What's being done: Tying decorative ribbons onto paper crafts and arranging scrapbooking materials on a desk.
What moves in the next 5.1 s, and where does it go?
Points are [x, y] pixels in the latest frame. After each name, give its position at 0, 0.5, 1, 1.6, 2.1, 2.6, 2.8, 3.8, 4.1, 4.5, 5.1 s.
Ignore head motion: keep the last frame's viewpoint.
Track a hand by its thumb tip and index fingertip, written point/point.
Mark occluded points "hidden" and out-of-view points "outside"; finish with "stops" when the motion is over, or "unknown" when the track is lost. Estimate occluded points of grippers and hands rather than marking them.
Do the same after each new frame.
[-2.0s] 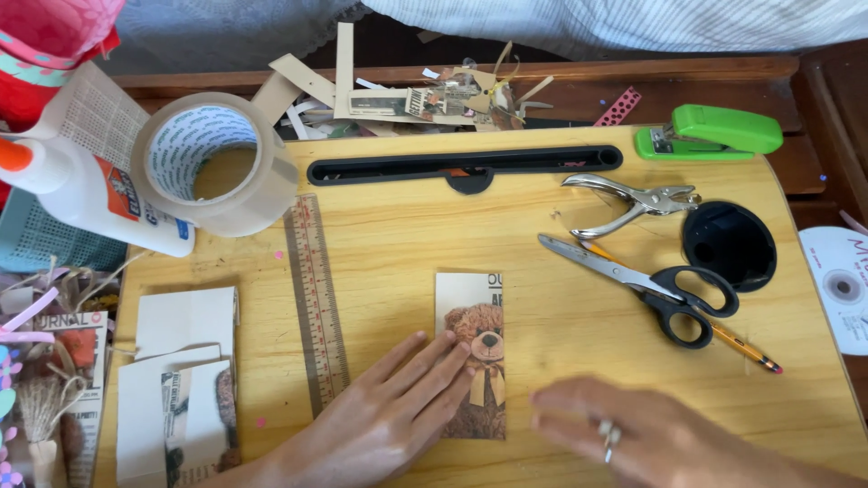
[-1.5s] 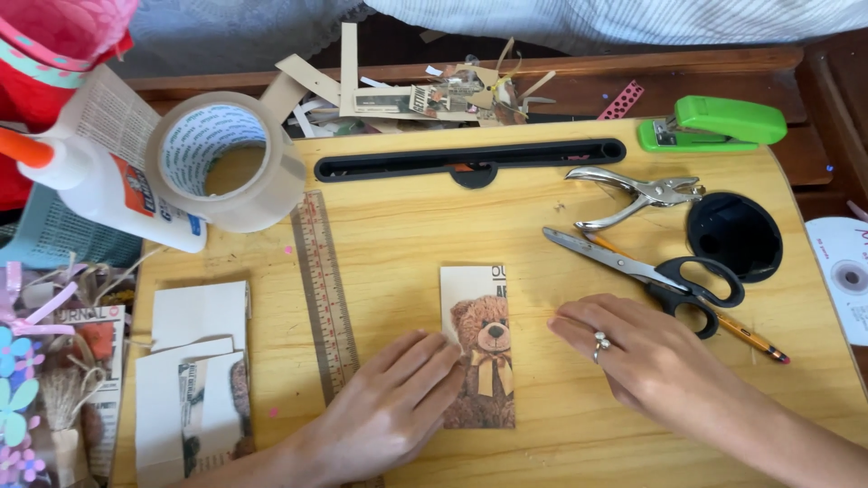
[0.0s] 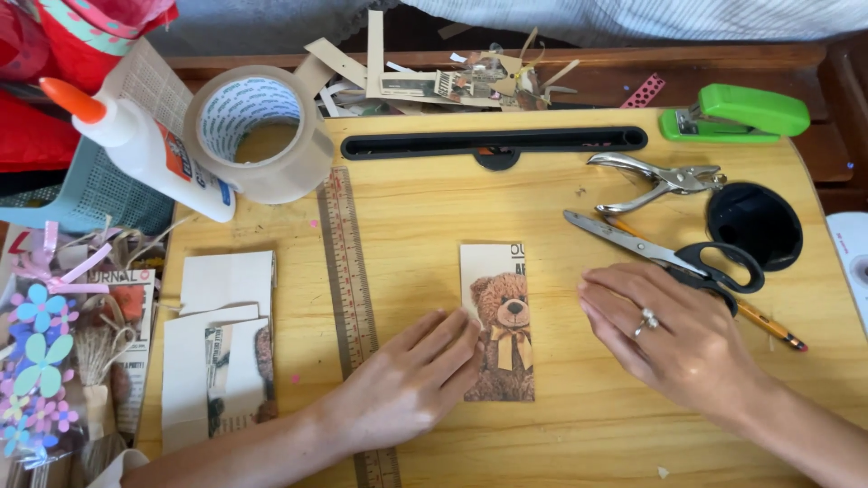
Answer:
cream collage card with newsprint text: [241, 378] [241, 378] [241, 378] [243, 412] [519, 364] [557, 293] [558, 288] [547, 289] stops
left hand: [467, 362]/[473, 352] [470, 362]/[473, 353] [400, 313]/[442, 294] [264, 426]/[253, 353] [540, 324]/[549, 297] [531, 275]/[549, 264] [526, 272]/[545, 259] [538, 287]/[551, 273] [525, 277]/[521, 300] [514, 258]/[517, 301] [515, 258]/[515, 302]
right hand: [583, 305]/[587, 296] [575, 342]/[565, 332] [575, 352]/[564, 336] [566, 358]/[557, 337] [575, 378]/[548, 362] [589, 305]/[573, 323] [606, 296]/[578, 297] [586, 315]/[576, 320] [585, 315]/[577, 324] [585, 316]/[577, 326] [591, 313]/[578, 324]

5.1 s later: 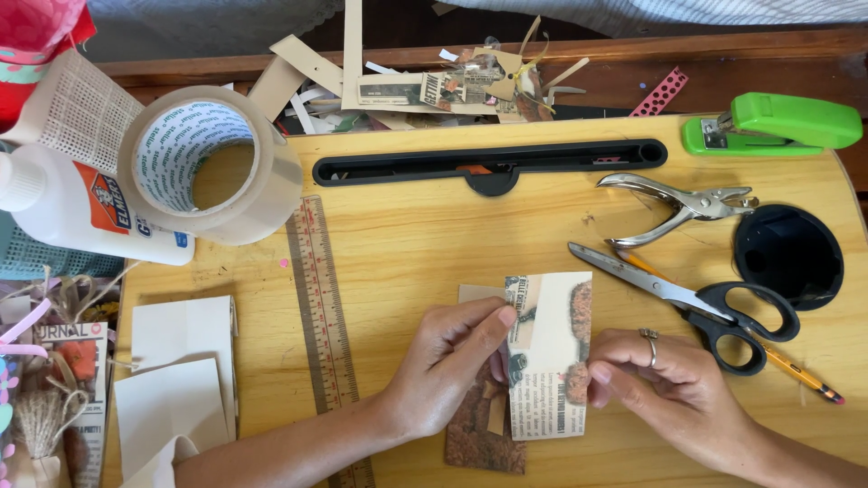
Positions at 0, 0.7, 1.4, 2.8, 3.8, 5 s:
cream collage card with newsprint text: [548, 355] [548, 356] [548, 357] [548, 356] [550, 304] [565, 309]
left hand: [512, 315]/[512, 365] [512, 315]/[511, 365] [511, 313]/[510, 363] [510, 313]/[510, 364] [493, 310]/[493, 290] [499, 329]/[492, 315]
right hand: [601, 375]/[584, 383] [602, 376]/[585, 382] [601, 377]/[585, 383] [601, 376]/[585, 384] [625, 357]/[612, 332] [656, 318]/[634, 299]

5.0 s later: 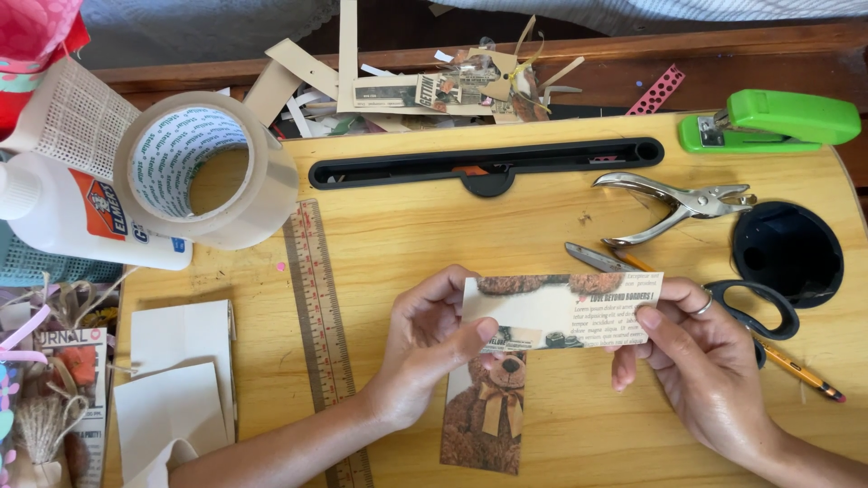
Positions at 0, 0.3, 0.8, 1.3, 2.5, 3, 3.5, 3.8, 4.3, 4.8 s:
cream collage card with newsprint text: [560, 310] [565, 306] [567, 303] [566, 304] [562, 312] [564, 312] [564, 313] [564, 314] [553, 337] [526, 353]
left hand: [493, 331]/[486, 317] [506, 336]/[502, 316] [495, 323]/[496, 319] [494, 315]/[496, 316] stops
right hand: [652, 318]/[630, 299] [655, 315]/[634, 297] [656, 316]/[642, 302] [652, 321]/[645, 307] [675, 312]/[642, 308] [681, 307]/[642, 308] [680, 307]/[639, 308] [680, 307]/[639, 308] [679, 306]/[637, 321] [656, 318]/[632, 327]

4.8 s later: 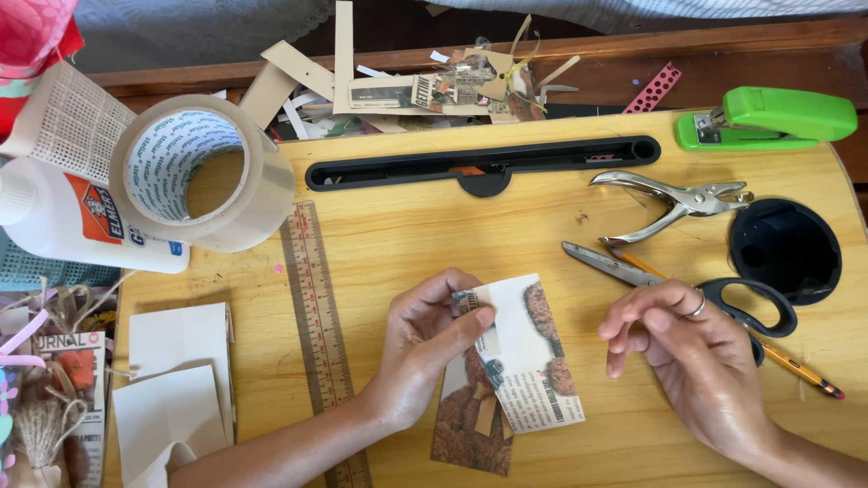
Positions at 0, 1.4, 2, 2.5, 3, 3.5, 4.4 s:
cream collage card with newsprint text: [522, 354] [548, 392] [547, 397] [547, 397] [551, 397] [551, 396] [549, 407]
left hand: [491, 313]/[491, 314] [517, 331]/[531, 344] [525, 342]/[540, 342] [525, 339]/[542, 335] [524, 342]/[540, 334] [525, 340]/[542, 335] [529, 351]/[547, 349]
right hand: [653, 318]/[629, 327] [617, 394]/[603, 379] [569, 412]/[548, 354] [570, 429]/[539, 375] [564, 423]/[559, 423] [561, 465]/[542, 432] [577, 392]/[573, 356]

